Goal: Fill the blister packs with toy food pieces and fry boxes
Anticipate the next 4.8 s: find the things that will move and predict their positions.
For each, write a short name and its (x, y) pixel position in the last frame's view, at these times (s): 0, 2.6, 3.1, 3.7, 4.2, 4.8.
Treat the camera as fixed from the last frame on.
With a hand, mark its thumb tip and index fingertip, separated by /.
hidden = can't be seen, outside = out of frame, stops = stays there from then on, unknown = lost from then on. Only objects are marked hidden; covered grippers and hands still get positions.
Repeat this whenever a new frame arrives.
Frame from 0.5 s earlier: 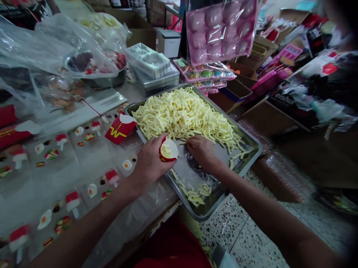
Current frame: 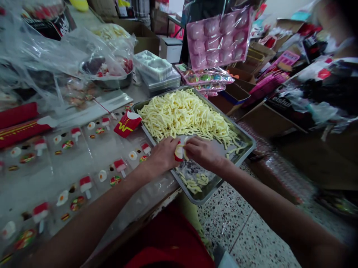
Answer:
red fry box with yellow logo: (179, 153) outside hidden hidden hidden hidden
red fry box with yellow logo: (128, 124) (128, 124) (128, 124) (115, 116) (127, 127) (157, 139)

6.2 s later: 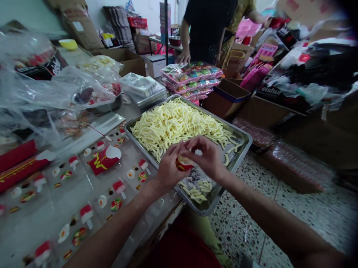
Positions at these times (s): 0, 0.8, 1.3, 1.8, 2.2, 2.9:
red fry box with yellow logo: (183, 162) (162, 157) (183, 161) (180, 187) (126, 192) (142, 191)
left hand: (188, 167)/(183, 140) (172, 162)/(162, 140) (180, 169)/(182, 151) (185, 190)/(179, 161) (142, 192)/(125, 170) (156, 194)/(142, 166)
right hand: (186, 146)/(188, 145) (192, 151)/(192, 148) (188, 158)/(187, 160) (181, 181)/(181, 182) (163, 161)/(158, 163) (182, 153)/(180, 152)

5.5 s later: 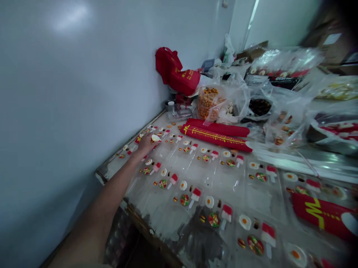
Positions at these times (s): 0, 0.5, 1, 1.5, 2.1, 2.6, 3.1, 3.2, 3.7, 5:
red fry box with yellow logo: (323, 216) (323, 216) (323, 216) (352, 220) outside outside outside outside hidden hidden

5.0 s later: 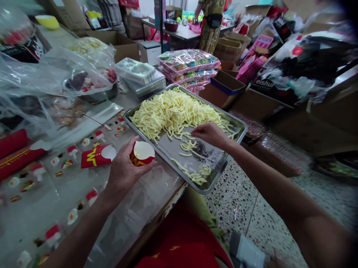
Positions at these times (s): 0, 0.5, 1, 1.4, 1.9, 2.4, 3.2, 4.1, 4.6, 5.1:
red fry box with yellow logo: hidden (147, 154) (176, 151) (185, 164) (174, 150) (151, 150) (171, 144) hidden outside hidden
right hand: (191, 135)/(189, 135) (187, 148)/(188, 146) (184, 146)/(182, 143) (188, 158)/(184, 160) (189, 142)/(188, 138) (193, 141)/(192, 139) (171, 140)/(171, 140) outside outside (91, 157)/(99, 157)

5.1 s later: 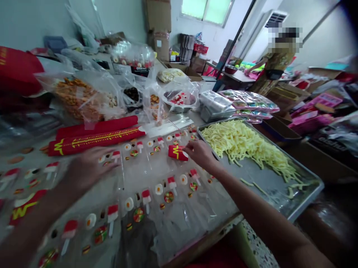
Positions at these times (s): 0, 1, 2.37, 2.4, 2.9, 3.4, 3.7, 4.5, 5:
red fry box with yellow logo: (178, 153) (207, 160) (220, 159) (218, 159) (212, 160) (211, 165) (217, 167) (250, 180) (236, 180)
left hand: (122, 158)/(119, 150) (212, 163)/(216, 144) (238, 171)/(234, 144) (237, 170)/(232, 143) (229, 171)/(222, 144) (231, 177)/(220, 149) (236, 180)/(227, 151) (257, 187)/(256, 168) (246, 187)/(247, 163)
right hand: (184, 149)/(185, 152) (220, 165)/(218, 169) (272, 182)/(265, 174) (272, 183)/(265, 174) (266, 177)/(264, 178) (263, 188)/(258, 183) (266, 187)/(265, 186) (268, 181)/(265, 186) (257, 170)/(253, 167)

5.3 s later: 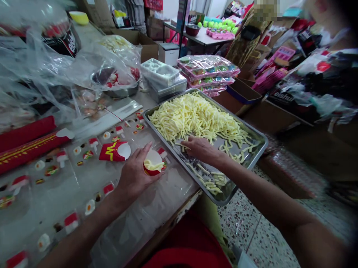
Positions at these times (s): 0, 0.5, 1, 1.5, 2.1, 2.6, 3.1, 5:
red fry box with yellow logo: (153, 164) (178, 158) (212, 144) (206, 138) (204, 154) (194, 155) (25, 218) hidden
left hand: (163, 169)/(154, 143) (181, 166)/(179, 141) (212, 147)/(214, 125) (219, 149)/(208, 123) (208, 166)/(207, 137) (197, 160)/(195, 138) (73, 199)/(9, 190) outside
right hand: (189, 149)/(184, 147) (202, 150)/(197, 149) (216, 142)/(213, 143) (241, 156)/(234, 150) (233, 164)/(228, 161) (199, 158)/(194, 161) (27, 219)/(21, 217) (118, 150)/(126, 155)

